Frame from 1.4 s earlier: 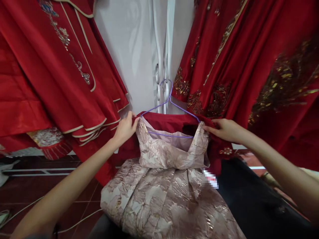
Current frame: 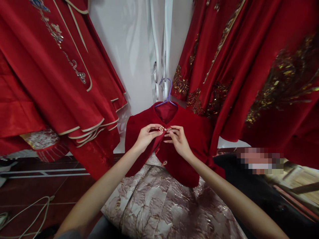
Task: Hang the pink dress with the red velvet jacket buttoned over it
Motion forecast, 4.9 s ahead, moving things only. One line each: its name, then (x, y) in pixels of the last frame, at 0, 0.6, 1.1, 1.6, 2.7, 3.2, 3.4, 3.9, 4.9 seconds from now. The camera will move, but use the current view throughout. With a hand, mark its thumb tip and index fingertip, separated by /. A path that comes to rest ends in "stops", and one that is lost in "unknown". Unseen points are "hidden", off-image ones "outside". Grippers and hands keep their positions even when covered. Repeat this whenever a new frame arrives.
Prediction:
left hand: (163, 133)/(161, 127) (156, 135)/(154, 127) (159, 136)/(158, 129) (163, 133)/(165, 128) (166, 132)/(167, 130) (165, 131)/(168, 130) (161, 133)/(164, 129) (149, 144)/(144, 138) (150, 143)/(149, 138)
right hand: (171, 132)/(172, 128) (174, 132)/(176, 130) (174, 129)/(176, 127) (171, 129)/(172, 126) (169, 132)/(171, 126) (170, 131)/(172, 125) (172, 137)/(175, 130) (179, 143)/(181, 136) (153, 141)/(151, 139)

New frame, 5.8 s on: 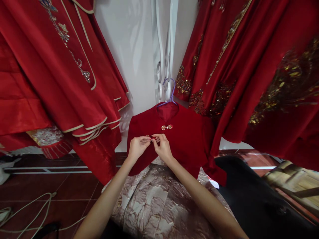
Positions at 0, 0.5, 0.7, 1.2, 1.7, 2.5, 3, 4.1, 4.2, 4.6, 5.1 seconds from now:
left hand: (150, 141)/(151, 139) (143, 149)/(146, 148) (143, 162)/(145, 157) (157, 161)/(157, 156) (156, 160)/(157, 156) (158, 160)/(157, 158) (152, 159)/(152, 156) (157, 162)/(156, 162) (156, 161)/(157, 162) (154, 153)/(154, 153) (152, 140)/(153, 140)
right hand: (154, 140)/(152, 137) (168, 146)/(165, 145) (166, 161)/(166, 161) (170, 161)/(169, 155) (164, 163)/(162, 156) (160, 158)/(159, 157) (162, 157)/(161, 154) (163, 160)/(162, 158) (162, 160)/(162, 159) (165, 163)/(166, 161) (165, 162)/(168, 161)

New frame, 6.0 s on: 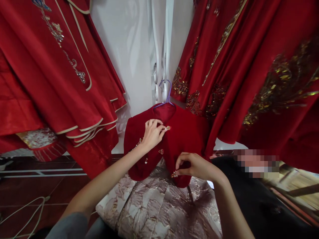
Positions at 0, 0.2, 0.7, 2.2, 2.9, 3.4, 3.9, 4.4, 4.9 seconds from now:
pink brocade dress: (160, 199) (160, 199) (160, 199) (167, 186) (167, 186) (170, 187) (169, 186) (171, 191) (173, 191)
red velvet jacket: (168, 143) (169, 143) (164, 145) (145, 125) (123, 156) (130, 189) stops
purple wire hanger: (166, 103) (166, 103) (166, 103) (168, 112) stops
left hand: (166, 130)/(166, 129) (166, 130)/(167, 130) (153, 132)/(150, 118) (128, 117)/(128, 117) (120, 143)/(118, 143) (138, 133)/(139, 132) (132, 124)/(132, 125) (136, 140)/(131, 144) (172, 145)/(170, 144)
right hand: (175, 172)/(176, 170) (175, 167)/(172, 163) (159, 130)/(164, 119) (203, 124)/(202, 121) (206, 122)/(203, 121) (205, 121)/(203, 118) (208, 121)/(207, 120) (213, 148)/(213, 151) (206, 137)/(204, 139)

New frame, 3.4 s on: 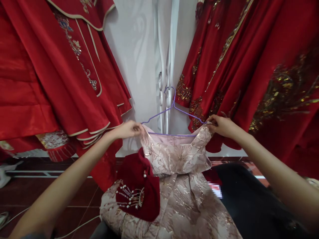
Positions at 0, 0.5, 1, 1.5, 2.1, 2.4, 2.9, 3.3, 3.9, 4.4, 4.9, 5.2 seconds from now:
pink brocade dress: (174, 190) (174, 189) (176, 195) (177, 195) (178, 195) (178, 195) (178, 195) (176, 194) (178, 194) (176, 195) stops
left hand: (143, 136)/(144, 136) (138, 128)/(138, 129) (141, 143)/(137, 147) (176, 149)/(174, 148) (174, 150)/(173, 152) (174, 150)/(173, 152) (175, 150)/(173, 152) (176, 153)/(174, 153) stops
right hand: (209, 126)/(207, 123) (212, 126)/(211, 125) (218, 153)/(218, 157) (210, 142)/(208, 143) (231, 139)/(230, 139) (216, 126)/(214, 126) (198, 125)/(197, 125) (197, 125)/(197, 126) stops

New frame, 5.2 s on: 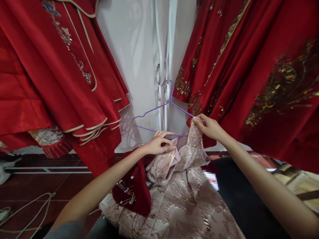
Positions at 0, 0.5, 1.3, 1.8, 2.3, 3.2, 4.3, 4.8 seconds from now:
pink brocade dress: (173, 189) (174, 188) (170, 183) (170, 183) (170, 182) (164, 197) stops
red velvet jacket: (132, 187) (132, 187) (132, 187) (132, 187) (129, 179) (146, 126) (163, 120) (168, 122)
left hand: (175, 149)/(174, 150) (176, 148)/(174, 149) (126, 129)/(127, 129) (138, 115)/(140, 115) (139, 152)/(133, 151) (160, 103)/(159, 104) (140, 104)/(144, 102) (138, 108)/(136, 108)
right hand: (194, 120)/(194, 121) (195, 120)/(195, 120) (196, 118)/(196, 120) (198, 116)/(198, 121) (197, 116)/(198, 121) (186, 116)/(182, 114) (199, 107)/(192, 104) (223, 116)/(217, 115)

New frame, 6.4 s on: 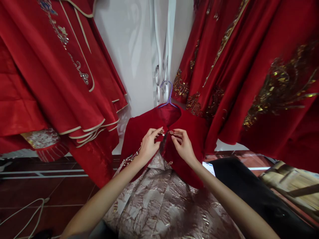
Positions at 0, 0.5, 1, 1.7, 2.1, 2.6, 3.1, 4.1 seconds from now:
left hand: (159, 139)/(164, 128) (162, 136)/(166, 132) (164, 135)/(165, 131) (172, 134)/(169, 133) (170, 135)/(169, 134) (170, 135)/(170, 135) (157, 147)/(159, 143) (167, 152)/(169, 149)
right hand: (173, 136)/(175, 131) (173, 135)/(173, 132) (172, 134)/(172, 130) (174, 132)/(175, 128) (173, 133)/(174, 129) (173, 135)/(175, 129) (175, 145)/(178, 139) (183, 145)/(185, 141)

